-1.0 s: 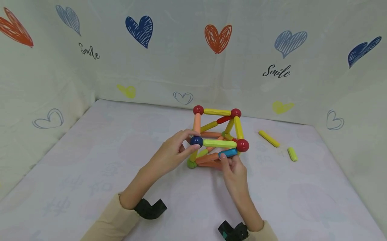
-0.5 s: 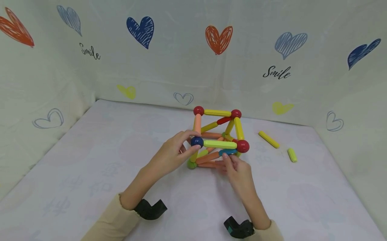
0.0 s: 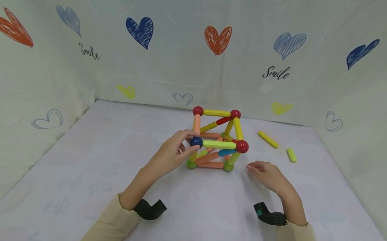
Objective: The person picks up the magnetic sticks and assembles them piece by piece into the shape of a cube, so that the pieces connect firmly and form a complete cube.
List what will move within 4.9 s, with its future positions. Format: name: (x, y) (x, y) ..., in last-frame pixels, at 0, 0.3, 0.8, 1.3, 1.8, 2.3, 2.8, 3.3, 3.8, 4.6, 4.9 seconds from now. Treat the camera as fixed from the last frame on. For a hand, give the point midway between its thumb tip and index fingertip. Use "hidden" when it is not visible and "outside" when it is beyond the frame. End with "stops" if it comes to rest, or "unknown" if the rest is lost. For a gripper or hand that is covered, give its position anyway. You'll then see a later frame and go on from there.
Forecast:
long yellow magnetic stick: (268, 139) (268, 139) (268, 139) (268, 139) (268, 140) (271, 129) (245, 120) (216, 133) (212, 133) stops
left hand: (197, 144) (197, 144) (197, 144) (200, 145) (200, 146) (199, 149) (196, 152) (197, 146) (200, 144) stops
right hand: (246, 168) (260, 163) (274, 149) (280, 145) (274, 147) (275, 134) (253, 122) (225, 131) (223, 125) (297, 143) (298, 153)

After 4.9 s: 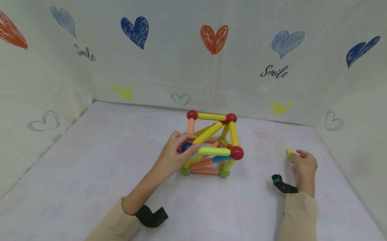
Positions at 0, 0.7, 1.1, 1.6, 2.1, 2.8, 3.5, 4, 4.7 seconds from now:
magnetic stick-and-ball cube frame: (211, 144) (211, 144) (211, 144) (211, 144) (211, 144) (211, 144) (212, 143) (213, 140) (212, 126)
long yellow magnetic stick: (207, 133) (207, 133) (208, 134) (209, 135) (207, 134) (206, 135) (207, 136) (207, 134) (206, 117)
short lime-green magnetic stick: (290, 155) (291, 154) (285, 137) (242, 120) (228, 119) (223, 122) (222, 124) (223, 122) (222, 108)
left hand: (197, 145) (197, 145) (197, 146) (197, 145) (197, 144) (199, 142) (202, 145) (200, 143) (184, 132)
right hand: (297, 153) (294, 157) (286, 138) (244, 116) (234, 117) (229, 120) (226, 121) (229, 141) (227, 130)

